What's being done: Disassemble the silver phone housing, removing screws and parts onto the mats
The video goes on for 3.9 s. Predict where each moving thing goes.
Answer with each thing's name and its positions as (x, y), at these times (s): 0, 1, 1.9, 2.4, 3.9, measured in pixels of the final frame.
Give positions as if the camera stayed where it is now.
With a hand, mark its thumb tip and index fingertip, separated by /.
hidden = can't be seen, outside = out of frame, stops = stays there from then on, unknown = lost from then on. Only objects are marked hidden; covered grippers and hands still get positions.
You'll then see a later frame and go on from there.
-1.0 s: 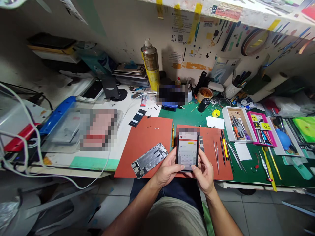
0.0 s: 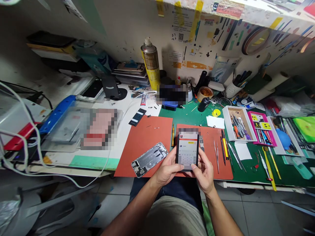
left hand: (185, 168)/(188, 147) (187, 168)/(188, 147) (186, 168)/(188, 147) (187, 170)/(191, 148) (187, 159)/(191, 148)
right hand: (193, 164)/(194, 146) (191, 162)/(194, 146) (193, 164)/(194, 147) (197, 156)/(192, 153) (198, 159)/(193, 150)

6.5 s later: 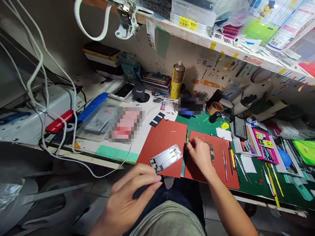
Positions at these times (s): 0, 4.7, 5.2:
right hand: (189, 142)/(190, 146) (236, 163)/(232, 167) (246, 166)/(242, 167)

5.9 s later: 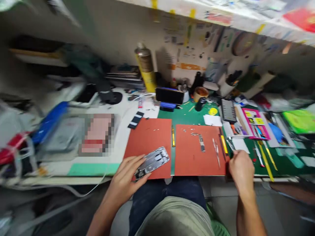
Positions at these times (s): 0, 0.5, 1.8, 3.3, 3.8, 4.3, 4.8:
thin metal pry tool: (230, 147) (175, 166) (170, 163) (168, 165) (168, 165) (167, 164) (166, 164)
left hand: (145, 172)/(147, 160) (146, 173)/(145, 161) (145, 175)/(145, 167) stops
right hand: (234, 151)/(232, 152) (183, 173)/(180, 172) (174, 169)/(174, 165) (171, 171)/(171, 167) stops

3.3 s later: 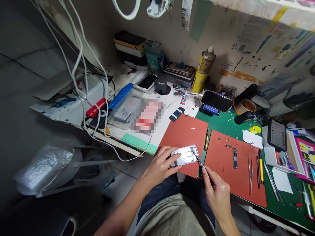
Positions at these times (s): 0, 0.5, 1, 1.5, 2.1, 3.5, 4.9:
thin metal pry tool: (201, 165) (200, 165) (199, 164) (198, 163) (197, 162) (196, 163) (196, 140)
left hand: (179, 165)/(182, 155) (179, 165)/(183, 155) (179, 165)/(182, 156) (179, 164)/(182, 156) (179, 164)/(181, 156) (181, 165)/(183, 151) (179, 156)/(183, 155)
right hand: (205, 172)/(201, 167) (204, 173)/(201, 168) (204, 171)/(200, 167) (202, 171)/(199, 166) (202, 171)/(198, 166) (203, 174)/(199, 169) (195, 147)/(194, 153)

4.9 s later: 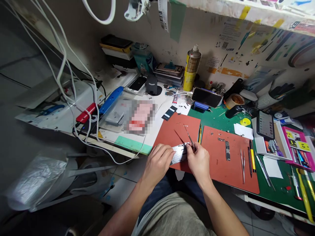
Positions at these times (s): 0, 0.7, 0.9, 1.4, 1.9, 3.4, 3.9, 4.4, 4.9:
thin metal pry tool: (189, 136) (196, 133) (203, 137) (217, 155) (218, 155) (195, 152) (192, 149) (192, 160) (204, 154)
small phone flex part: hidden (187, 143) (187, 137) (195, 129) stops
left hand: (173, 153)/(176, 152) (184, 143)/(187, 144) (185, 137)/(187, 140) (193, 128)/(194, 131) (189, 127)/(191, 128) (173, 161)/(169, 153) (175, 162)/(171, 151) (175, 153)/(178, 147) (169, 148)/(171, 142)
right hand: (189, 143)/(187, 150) (192, 140)/(191, 148) (199, 143)/(197, 145) (213, 155)/(211, 154) (213, 155)/(211, 154) (187, 159)/(187, 167) (184, 155)/(185, 165) (184, 167)/(187, 178) (208, 162)/(204, 167)

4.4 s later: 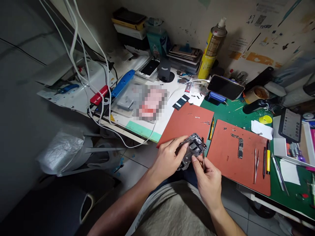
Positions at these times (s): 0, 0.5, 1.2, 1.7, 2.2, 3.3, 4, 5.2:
silver phone housing: (191, 150) (182, 144) (187, 144) stops
thin metal pry tool: (203, 153) (216, 149) (266, 161) (263, 167) stops
silver tweezers: (256, 165) (256, 165) (256, 165) (259, 161) (253, 173) (216, 147) (215, 145) (221, 112)
left hand: (186, 144)/(189, 138) (179, 138)/(181, 132) (188, 136)/(187, 138) (185, 144)/(186, 135) (182, 153)/(186, 137) stops
right hand: (194, 158)/(195, 170) (220, 157)/(214, 162) (273, 172)/(264, 170) (259, 172)/(256, 174) (252, 174)/(258, 171) (203, 145)/(203, 143) (204, 144)/(202, 144) (213, 112)/(213, 115)

